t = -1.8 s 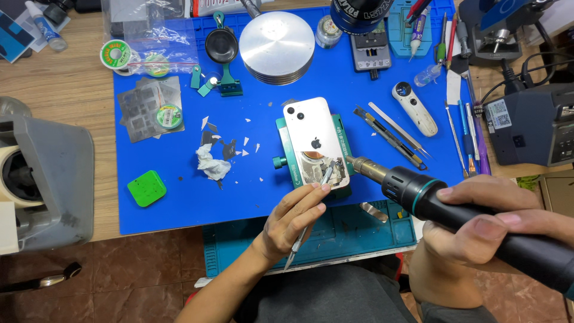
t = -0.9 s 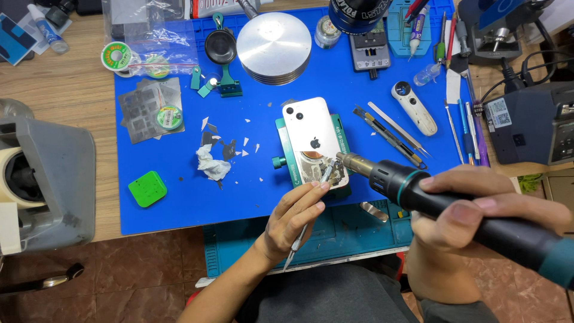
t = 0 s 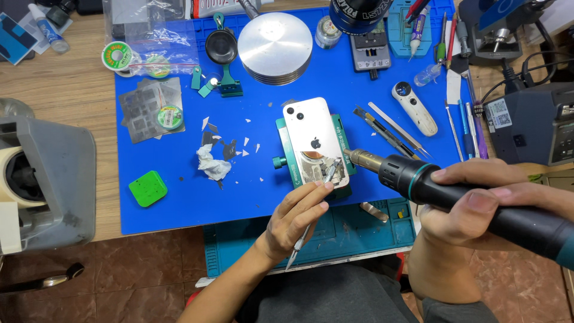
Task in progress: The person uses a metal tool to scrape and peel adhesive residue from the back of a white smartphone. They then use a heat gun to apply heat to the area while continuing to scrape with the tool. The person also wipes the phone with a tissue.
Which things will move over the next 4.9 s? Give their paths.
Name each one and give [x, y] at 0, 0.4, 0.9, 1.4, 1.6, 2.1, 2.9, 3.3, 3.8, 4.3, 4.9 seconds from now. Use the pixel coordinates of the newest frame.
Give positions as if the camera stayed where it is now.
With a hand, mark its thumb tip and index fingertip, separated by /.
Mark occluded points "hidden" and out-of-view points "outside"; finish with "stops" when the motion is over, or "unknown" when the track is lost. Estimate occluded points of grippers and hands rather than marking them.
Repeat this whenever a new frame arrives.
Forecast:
black and teal heat gun: [448, 196] [456, 198] [456, 202] [457, 202] [457, 202] [456, 203] [453, 205] [453, 204] [454, 206] [441, 201] [444, 201]
right hand: [498, 179]/[497, 189] [507, 188]/[513, 197] [503, 189]/[508, 199] [503, 191]/[512, 200] [505, 194]/[513, 203] [503, 194]/[512, 204] [501, 196]/[508, 202] [500, 197]/[510, 201] [500, 201]/[508, 201] [474, 202]/[484, 194] [482, 191]/[487, 187]

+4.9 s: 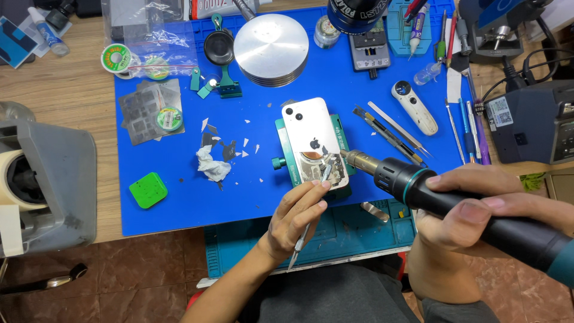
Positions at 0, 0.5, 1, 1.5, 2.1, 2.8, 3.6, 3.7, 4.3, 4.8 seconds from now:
black and teal heat gun: [442, 202] [447, 203] [466, 205] [460, 209] [446, 206] [437, 199] [442, 199] stops
left hand: [320, 204]/[323, 202] [319, 205]/[322, 202] [321, 194]/[324, 188] [323, 204]/[329, 203] [325, 209]/[331, 205] [324, 208]/[330, 204] [324, 204]/[332, 197] [325, 203]/[332, 196] [319, 200]/[323, 194] [319, 200]/[323, 194]
right hand: [480, 191]/[485, 187] [488, 193]/[499, 201] [519, 204]/[525, 207] [509, 205]/[517, 201] [487, 195]/[484, 198] [484, 236]/[461, 199] [486, 192]/[490, 201] stops

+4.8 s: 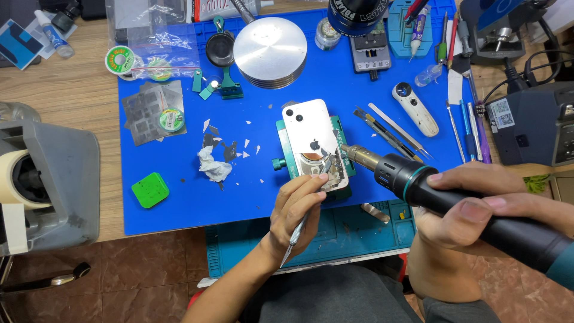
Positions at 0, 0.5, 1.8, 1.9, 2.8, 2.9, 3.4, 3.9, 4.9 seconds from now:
thin metal scraper tool: [306, 211] [308, 209] [307, 206] [309, 204] [310, 209] [311, 208] [318, 208] [315, 212] [313, 210]
right hand: [486, 196]/[488, 204] [488, 196]/[490, 205] [496, 198]/[487, 205] [493, 200]/[492, 202] [468, 231]/[452, 197] [470, 230]/[457, 197] [470, 202]/[490, 190] [479, 195]/[481, 201] [478, 196]/[481, 202]

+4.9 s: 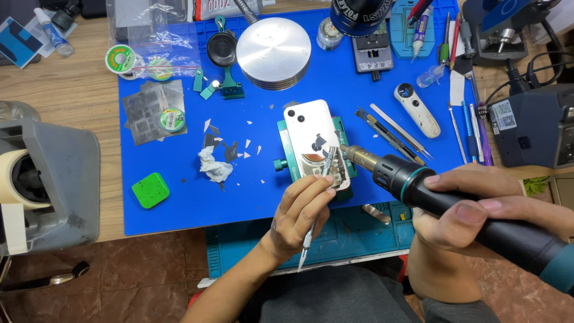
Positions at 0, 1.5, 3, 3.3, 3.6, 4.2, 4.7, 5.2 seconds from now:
thin metal scraper tool: [316, 211] [315, 211] [312, 207] [315, 210] [315, 209] [318, 207] [294, 192] [274, 194]
left hand: [325, 198]/[331, 191] [326, 199]/[332, 190] [325, 194]/[327, 186] [327, 200]/[333, 191] [328, 197]/[333, 188] [328, 196]/[333, 186] [308, 182]/[310, 170] [284, 177]/[289, 166]
right hand: [484, 198]/[486, 205] [484, 199]/[488, 201] [460, 203]/[481, 195] [462, 202]/[488, 193] [463, 205]/[483, 193] [462, 202]/[493, 195] [489, 200]/[486, 206] [487, 203]/[481, 204]

